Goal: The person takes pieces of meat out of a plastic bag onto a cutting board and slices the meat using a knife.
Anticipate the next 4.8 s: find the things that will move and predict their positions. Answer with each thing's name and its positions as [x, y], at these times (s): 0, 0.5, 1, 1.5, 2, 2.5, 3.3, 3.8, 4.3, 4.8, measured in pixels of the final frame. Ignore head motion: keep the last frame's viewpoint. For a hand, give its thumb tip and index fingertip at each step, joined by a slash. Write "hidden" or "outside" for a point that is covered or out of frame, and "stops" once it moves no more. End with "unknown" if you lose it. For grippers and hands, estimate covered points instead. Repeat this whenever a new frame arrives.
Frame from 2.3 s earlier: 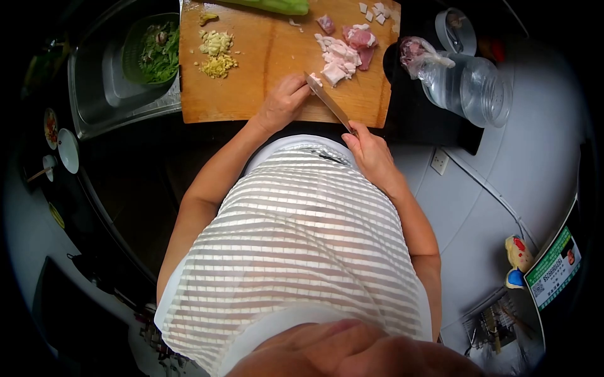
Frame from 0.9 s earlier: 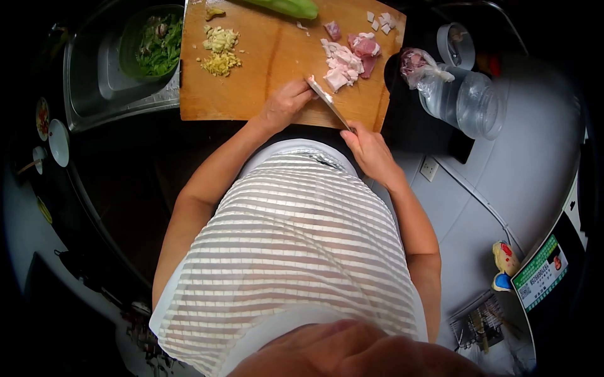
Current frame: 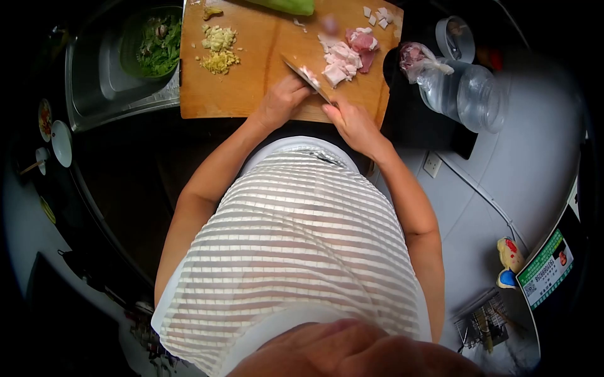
cleaver with wooden handle: [308, 79] [322, 94] [328, 95] [315, 86] [352, 107] [334, 118] [333, 90] [313, 96] [322, 103] [308, 97]
piece of pink-streaked fatty pork: [311, 82] [313, 86] [311, 86] [312, 90] [329, 90] [335, 92] [301, 90] [301, 85] [306, 93] [306, 92]
left hand: [304, 97]/[312, 88] [305, 95]/[313, 86] [304, 96]/[309, 88] [303, 94]/[308, 89] [318, 92]/[320, 86] [332, 107]/[333, 95] [297, 99]/[300, 90] [302, 99]/[304, 89] [299, 100]/[301, 93] [295, 98]/[297, 91]
right hand: [327, 108]/[332, 105] [339, 119]/[343, 118] [348, 126]/[350, 123] [334, 114]/[336, 117] [364, 138]/[369, 126] [346, 144]/[356, 125] [349, 125]/[347, 122] [329, 120]/[334, 117] [341, 130]/[344, 126] [326, 121]/[331, 119]

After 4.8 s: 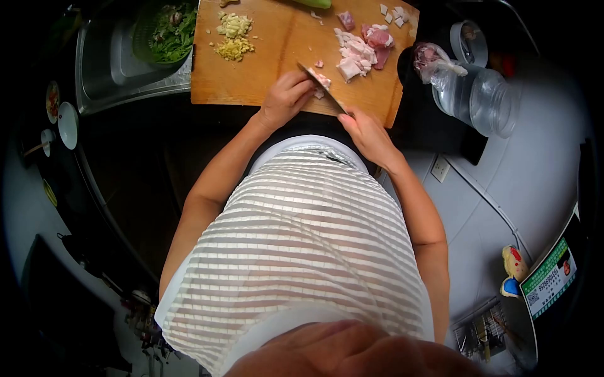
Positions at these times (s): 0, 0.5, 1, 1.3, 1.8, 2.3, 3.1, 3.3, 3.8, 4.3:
cleaver with wooden handle: [323, 90] [313, 86] [312, 97] [324, 101] [339, 74] [370, 85] [353, 83] [349, 88] [337, 96] [335, 92]
piece of pink-streaked fatty pork: [321, 85] [317, 83] [316, 85] [323, 89] [341, 63] hidden hidden hidden hidden hidden
pale chunk of pork fat: [348, 69] [348, 69] [348, 69] [354, 70] [303, 48] [307, 62] [312, 80] [316, 78] stops
left hand: [309, 91]/[312, 84] [305, 89]/[305, 84] [288, 68]/[289, 59] [345, 72]/[359, 68] [296, 55]/[304, 39] [353, 82]/[357, 68] [305, 87]/[310, 71] [308, 88]/[311, 73] [316, 90]/[322, 79] [316, 89]/[320, 80]
right hand: [340, 115]/[345, 114] [333, 114]/[340, 117] [337, 119]/[340, 118] [337, 119]/[344, 114] [359, 99]/[362, 100] [371, 110]/[382, 92] [370, 110]/[371, 108] [363, 117]/[365, 109] [355, 129]/[361, 118] [350, 119]/[357, 112]

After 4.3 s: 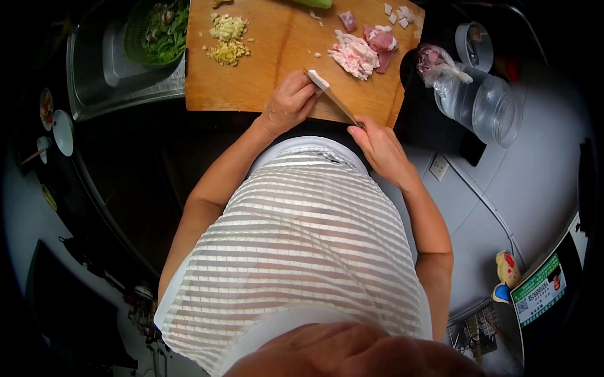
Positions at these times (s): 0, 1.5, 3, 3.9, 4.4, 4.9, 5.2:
cleaver with wooden handle: [334, 98] [315, 81] [325, 84] [348, 86] [329, 109] [364, 120] [377, 117]
left hand: [314, 93]/[318, 85] [305, 83]/[308, 76] [303, 78]/[303, 71] [304, 76]/[304, 65] [341, 91]/[339, 65] [334, 66]/[334, 58] [326, 63]/[322, 49]
right hand: [349, 127]/[356, 118] [334, 108]/[341, 104] [348, 112]/[352, 117] [363, 125]/[370, 109] [352, 130]/[361, 104] [386, 152]/[393, 127] [394, 150]/[401, 126]

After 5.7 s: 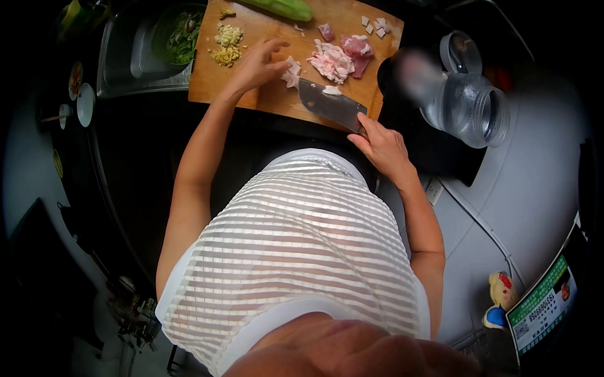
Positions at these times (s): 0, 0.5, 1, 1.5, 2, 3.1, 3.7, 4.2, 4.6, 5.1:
cleaver with wooden handle: [332, 106] [304, 117] [335, 106] [315, 89] [305, 65] [315, 80] [320, 81] [311, 59] [312, 73] [318, 80]
pale chunk of pork fat: [291, 77] [291, 77] [295, 78] [300, 76] [304, 78] stops
left hand: [290, 66]/[287, 51] [289, 60]/[292, 54] [292, 67]/[297, 55] [292, 75]/[299, 67] [302, 75]/[306, 65] [298, 74]/[301, 66] [294, 76]/[300, 67] [297, 75]/[304, 66] [296, 73]/[301, 65] [297, 72]/[299, 65]
right hand: [351, 137]/[362, 114] [328, 148]/[339, 124] [341, 142]/[351, 130] [322, 110]/[328, 108] [312, 95]/[323, 94] [321, 105]/[331, 105] [330, 105]/[336, 107] [324, 87]/[329, 89] [324, 97]/[332, 100] [333, 101]/[339, 108]

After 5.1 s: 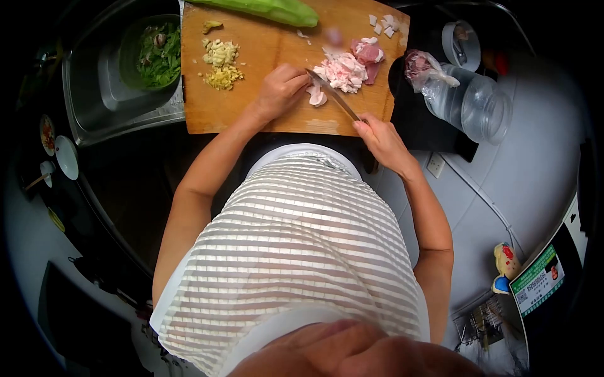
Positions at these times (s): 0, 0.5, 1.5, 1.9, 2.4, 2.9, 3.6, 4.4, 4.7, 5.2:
cleaver with wooden handle: [334, 95] [342, 84] [346, 99] [332, 116] [323, 92] [319, 87] [322, 97] [322, 114] [319, 92] [302, 96]
pale chunk of pork fat: [316, 93] [317, 95] [315, 101] [315, 99] [313, 99] [312, 101] [309, 100] [311, 102] [309, 106] [311, 107]
left hand: [307, 85]/[309, 78] [310, 99]/[309, 88] [315, 106]/[311, 97] [314, 113]/[313, 104] [309, 109]/[310, 102] [309, 110]/[310, 101] [304, 113]/[310, 106] stops
right hand: [356, 121]/[358, 123] [361, 114]/[359, 124] [364, 131]/[360, 133] [353, 144]/[353, 135] [340, 127]/[344, 122] [336, 121]/[338, 117] [342, 127]/[346, 123] [341, 138]/[348, 135] [343, 122]/[345, 125] [330, 121]/[336, 124]

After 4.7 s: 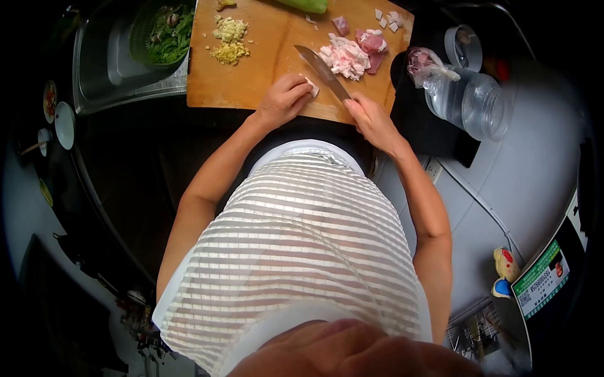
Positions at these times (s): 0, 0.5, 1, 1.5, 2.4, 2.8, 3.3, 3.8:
cleaver with wooden handle: [323, 73] [306, 76] [310, 87] [321, 97] [323, 73] [372, 64] [383, 79] [368, 98]
left hand: [307, 96]/[312, 88] [307, 94]/[311, 88] [300, 94]/[306, 87] [300, 94]/[304, 86] [307, 89]/[309, 86] [333, 82]/[335, 73] [346, 92]/[346, 59] [359, 99]/[356, 79]
right hand: [345, 103]/[346, 109] [332, 101]/[337, 108] [331, 113]/[339, 114] [341, 120]/[348, 124] [343, 98]/[345, 112] [386, 91]/[374, 106] [395, 105]/[382, 121] [373, 121]/[387, 105]

